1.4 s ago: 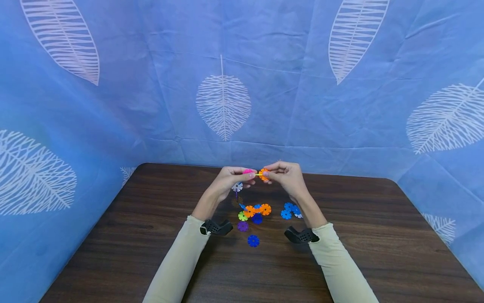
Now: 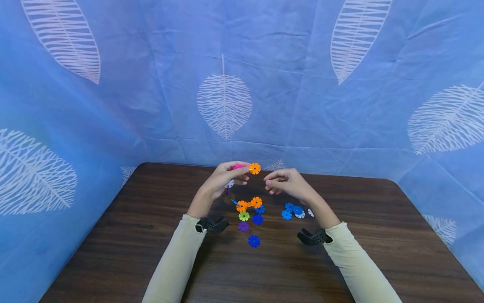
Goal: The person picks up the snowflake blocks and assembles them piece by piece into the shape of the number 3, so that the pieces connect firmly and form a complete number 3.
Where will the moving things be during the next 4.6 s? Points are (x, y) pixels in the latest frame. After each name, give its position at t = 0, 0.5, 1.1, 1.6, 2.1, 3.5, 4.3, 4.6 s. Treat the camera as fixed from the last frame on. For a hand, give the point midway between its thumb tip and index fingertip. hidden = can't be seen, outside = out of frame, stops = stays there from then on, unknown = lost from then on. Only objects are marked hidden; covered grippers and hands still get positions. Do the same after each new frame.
light blue snowflake block: (287, 215) (287, 215) (286, 214) (287, 214) (280, 197) (267, 172) stops
right hand: (271, 181) (285, 206) (291, 214) (292, 213) (285, 196) (274, 172) stops

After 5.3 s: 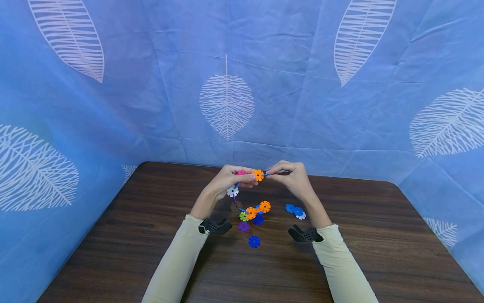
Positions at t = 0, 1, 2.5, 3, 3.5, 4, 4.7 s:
light blue snowflake block: (298, 211) (298, 211) (298, 210) (295, 204) (277, 180) (274, 176) (270, 175)
right hand: (272, 174) (269, 176) (303, 211) (301, 201) (284, 178) (282, 174) (277, 171)

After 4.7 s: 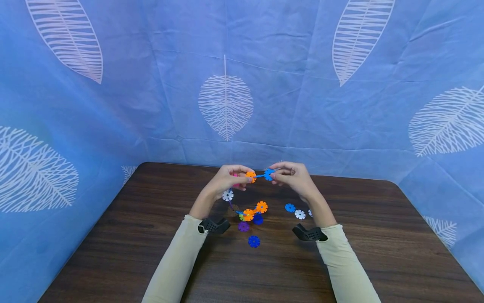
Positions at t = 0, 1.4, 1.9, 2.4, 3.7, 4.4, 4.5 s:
right hand: (276, 171) (274, 173) (274, 174) (274, 175) (272, 175) (269, 177) (268, 176)

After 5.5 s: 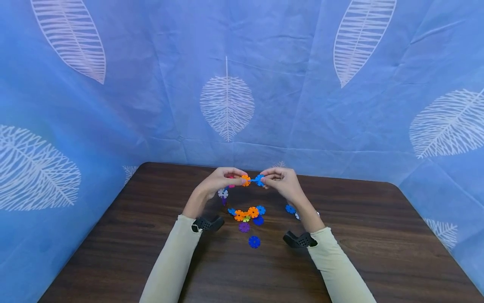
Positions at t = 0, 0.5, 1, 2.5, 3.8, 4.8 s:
multicolored snowflake block chain: (223, 194) (217, 195) (220, 191) (232, 171) (241, 172) (239, 174)
orange snowflake block: (246, 180) (239, 183) (241, 185) (246, 193) (250, 195) (249, 196)
light blue snowflake block: (253, 180) (246, 185) (248, 188) (245, 200) (249, 203) (248, 205)
light blue snowflake block: (260, 180) (252, 187) (254, 192) (245, 208) (247, 210) (247, 212)
left hand: (252, 178) (246, 183) (242, 172) (249, 190) (254, 193) (254, 195)
right hand: (266, 177) (260, 184) (261, 190) (269, 198) (264, 209) (267, 207)

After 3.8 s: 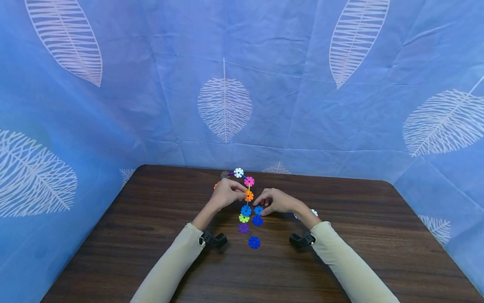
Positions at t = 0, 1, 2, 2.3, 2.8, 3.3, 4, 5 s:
light blue snowflake block: (259, 210) (262, 209) (259, 193) (257, 192) (256, 193) (255, 192) (253, 193) (251, 190)
right hand: (263, 210) (266, 208) (264, 191) (263, 191) (261, 191) (260, 190) (258, 192) (262, 215)

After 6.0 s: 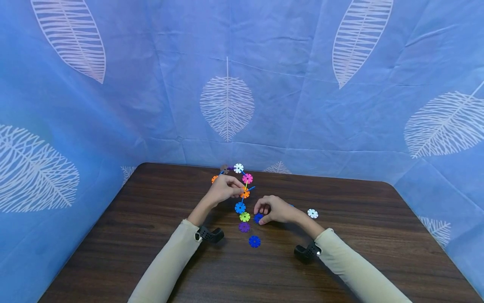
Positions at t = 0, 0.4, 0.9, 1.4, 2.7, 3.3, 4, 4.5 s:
dark blue snowflake block: (259, 218) (260, 214) (262, 195) (262, 187) stops
right hand: (263, 219) (265, 212) (267, 192) (269, 184) stops

